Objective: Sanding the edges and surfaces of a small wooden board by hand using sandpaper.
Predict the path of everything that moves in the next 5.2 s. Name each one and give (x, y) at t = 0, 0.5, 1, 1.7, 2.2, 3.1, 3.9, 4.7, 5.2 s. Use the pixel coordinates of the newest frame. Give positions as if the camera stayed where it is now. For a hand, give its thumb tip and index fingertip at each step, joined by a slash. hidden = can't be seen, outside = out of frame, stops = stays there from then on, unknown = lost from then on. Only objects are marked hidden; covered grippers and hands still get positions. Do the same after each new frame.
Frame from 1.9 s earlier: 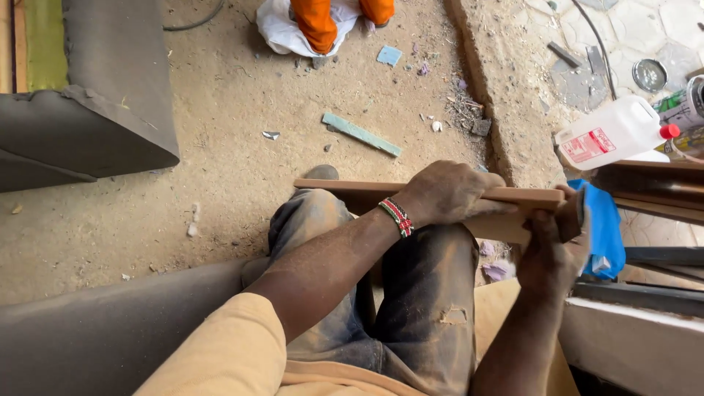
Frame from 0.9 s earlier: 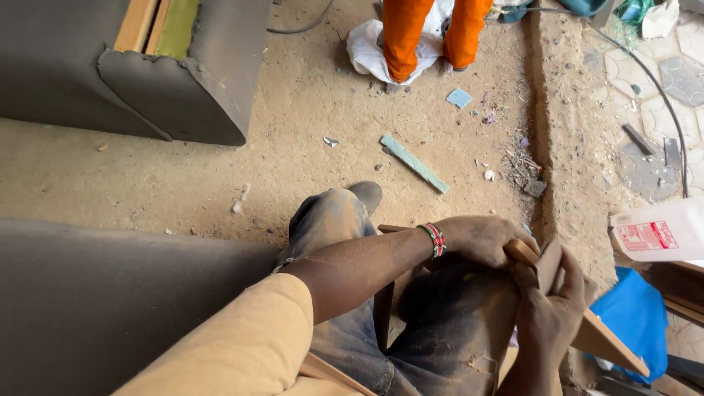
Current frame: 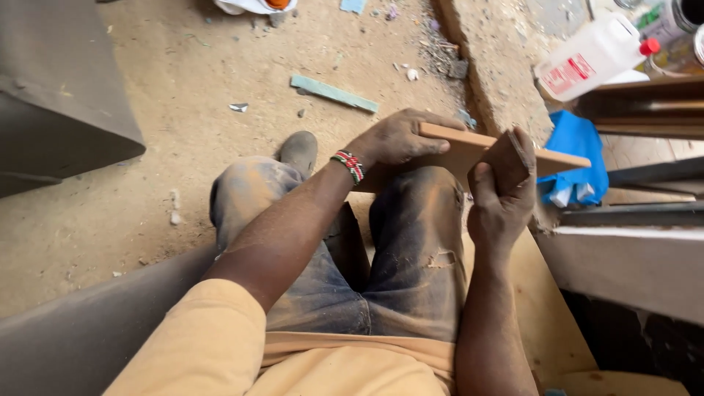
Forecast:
small wooden board: (462, 154) (490, 149) (501, 151) (498, 148) (482, 150) (495, 150) (494, 152) (487, 149) (488, 149)
folded piece of sandpaper: (506, 161) (460, 153) (448, 155) (463, 157) (495, 153) (454, 161) (459, 164) (478, 160) (507, 156)
left hand: (449, 149)/(464, 125) (461, 149)/(474, 133) (447, 155)/(464, 151) (449, 150)/(473, 130) (461, 153)/(478, 132) (461, 154)/(477, 132) (454, 157)/(476, 137) (455, 153)/(472, 132) (457, 152)/(473, 129)
right hand: (480, 175)/(518, 133) (462, 148)/(450, 131) (434, 138)/(436, 132) (457, 147)/(454, 134) (494, 141)/(491, 130) (487, 144)/(487, 134) (448, 155)/(450, 143) (476, 149)/(472, 136) (497, 144)/(503, 133)

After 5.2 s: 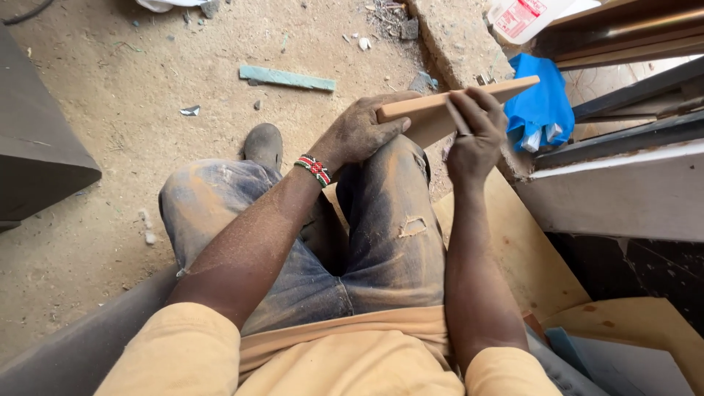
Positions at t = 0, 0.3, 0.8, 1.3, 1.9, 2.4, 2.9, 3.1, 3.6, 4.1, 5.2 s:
small wooden board: (438, 114) (440, 118) (436, 117) (441, 116) (438, 118) (437, 120) (434, 115) (412, 116) (403, 128) (403, 126) (395, 129)
folded piece of sandpaper: (459, 118) (421, 130) (456, 114) (438, 121) (461, 111) (450, 111) (388, 138) (438, 109) (406, 116) (400, 129) (400, 141)
left hand: (408, 124)/(420, 97) (410, 128)/(424, 101) (405, 125)/(420, 100) (406, 130)/(420, 102) (407, 129)/(422, 101) (413, 132)/(426, 103) (360, 130)/(361, 131) (364, 119)/(362, 127) (372, 126)/(369, 122) (369, 117)/(378, 115) (364, 123)/(369, 123)
right hand: (447, 107)/(451, 95) (405, 118)/(408, 107) (449, 105)/(447, 95) (435, 113)/(426, 101) (457, 105)/(451, 94) (451, 111)/(438, 101) (388, 141)/(372, 119) (434, 106)/(428, 94) (416, 116)/(391, 105) (401, 130)/(389, 115) (396, 136)/(384, 128)

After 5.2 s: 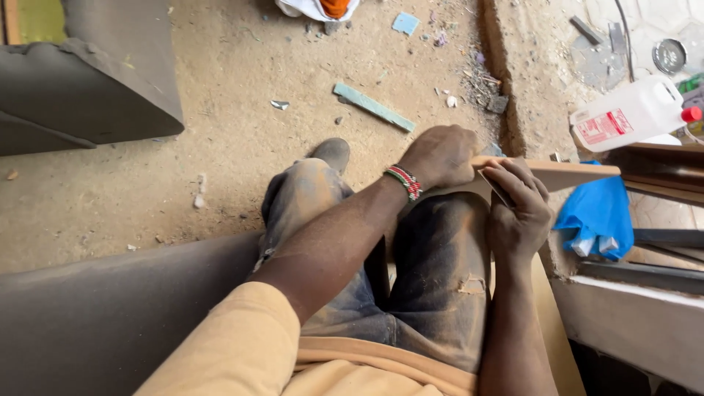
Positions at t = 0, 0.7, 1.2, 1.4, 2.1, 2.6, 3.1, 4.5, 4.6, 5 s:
small wooden board: (489, 176) (516, 178) (527, 175) (523, 180) (530, 176) (515, 183) stops
folded piece of sandpaper: (497, 189) (513, 182) (498, 180) (571, 171) (508, 175) (527, 188) (564, 184) (503, 191) (545, 185) (551, 184)
left hand: (462, 159)/(465, 162) (476, 163)/(462, 170) (474, 160)/(461, 166) (478, 162)/(467, 169) (466, 167)/(465, 174) (464, 171)/(457, 173) stops
right hand: (494, 183)/(488, 171) (518, 183)/(505, 170) (494, 176)/(492, 165) (576, 179)/(571, 159) (505, 173)/(499, 155) (539, 192)/(527, 171) (559, 175)/(562, 162) (521, 183)/(501, 173) (558, 186)/(538, 171) (569, 185)/(546, 169)

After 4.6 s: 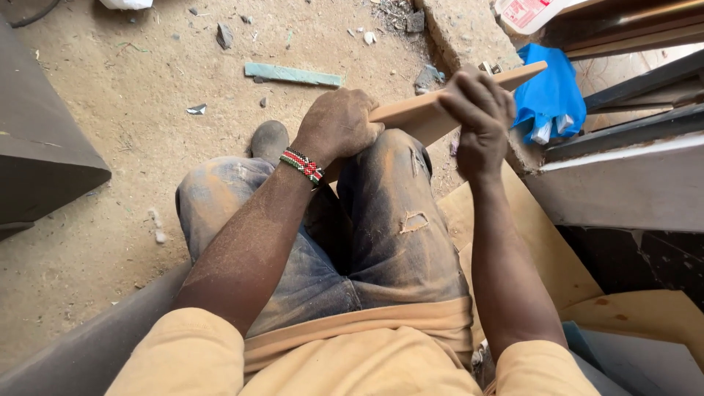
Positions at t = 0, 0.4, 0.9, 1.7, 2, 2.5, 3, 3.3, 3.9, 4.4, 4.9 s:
small wooden board: (424, 116) (423, 116) (413, 114) (419, 116) (412, 119) (390, 126) (379, 130) (388, 122) (382, 124) (385, 121) (393, 116)
folded piece of sandpaper: (451, 110) (456, 106) (446, 102) (452, 99) (427, 113) (467, 96) (452, 109) (458, 98) (401, 119) (402, 121) (446, 100)
left hand: (368, 124)/(361, 131) (369, 123)/(362, 130) (366, 121)/(359, 124) (371, 116)/(359, 128) (374, 122)/(371, 117) (334, 123)/(321, 127) (399, 121)/(386, 101) (396, 120)/(367, 122) (386, 117)/(373, 123) (396, 118)/(374, 121) (401, 117)/(388, 115)
right hand: (464, 106)/(439, 99) (473, 101)/(445, 93) (458, 100)/(432, 92) (464, 103)/(448, 83) (435, 121)/(416, 97) (457, 103)/(462, 75) (445, 117)/(443, 90) (452, 98)/(448, 72) (402, 120)/(387, 99) (402, 118)/(394, 97) (449, 97)/(445, 76)

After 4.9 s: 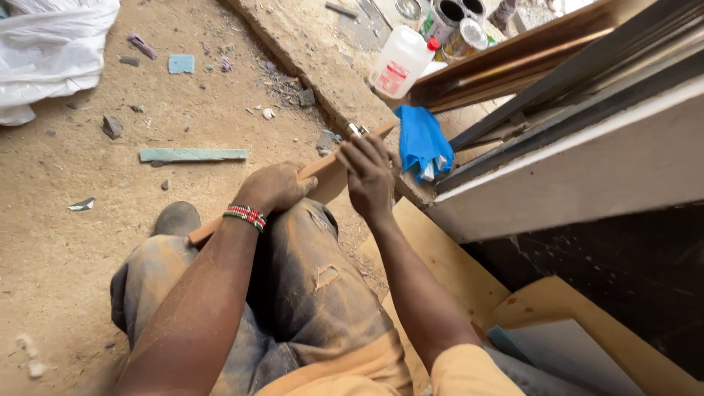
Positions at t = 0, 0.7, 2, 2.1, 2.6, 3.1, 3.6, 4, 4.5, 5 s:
small wooden board: (305, 181) (303, 185) (296, 189) (302, 185) (299, 184) (298, 185) (296, 187) (294, 185) (293, 182) (284, 189)
folded piece of sandpaper: (345, 163) (346, 166) (310, 187) (351, 155) (354, 151) (343, 161) (321, 180) (312, 182) (339, 154) (314, 187)
left hand: (311, 182)/(301, 180) (306, 187)/(303, 180) (300, 198)/(284, 199) (309, 196)/(287, 193) (308, 193)/(284, 191) (310, 191)/(284, 181) (308, 193)/(283, 182) (304, 197)/(288, 191) (306, 183)/(302, 172) (296, 182)/(293, 182)
right hand: (347, 160)/(339, 145) (346, 161)/(335, 149) (319, 177)/(293, 172) (351, 151)/(337, 148) (352, 145)/(340, 137) (328, 159)/(329, 153) (305, 170)/(308, 170) (303, 174)/(301, 162) (339, 160)/(325, 139) (309, 189)/(297, 172)

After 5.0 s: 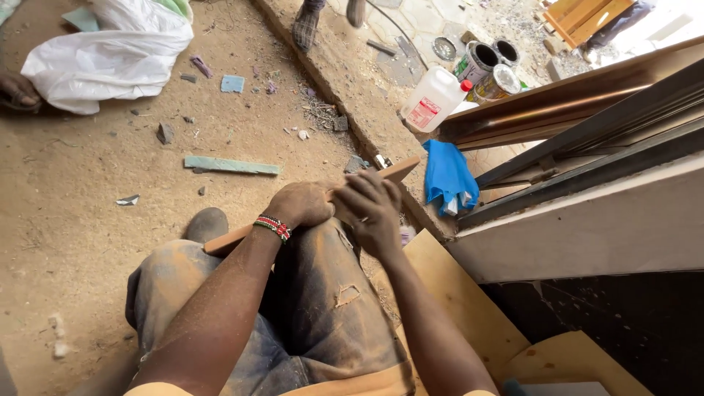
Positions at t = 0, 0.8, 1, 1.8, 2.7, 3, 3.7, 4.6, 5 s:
small wooden board: (317, 205) (321, 205) (326, 207) (324, 208) (332, 205) (323, 207) stops
folded piece of sandpaper: (345, 207) (355, 202) (385, 187) (384, 182) (407, 176) (354, 207) (373, 192) (359, 178) (368, 178)
left hand: (329, 200)/(325, 198) (337, 204)/(336, 196) stops
right hand: (341, 208)/(332, 191) (359, 189)/(345, 186) (380, 177)/(373, 172) (383, 176)/(373, 172) (408, 162)/(396, 160) (355, 197)/(341, 194) (370, 184)/(358, 180) (331, 201)/(324, 197) (344, 203)/(330, 191)

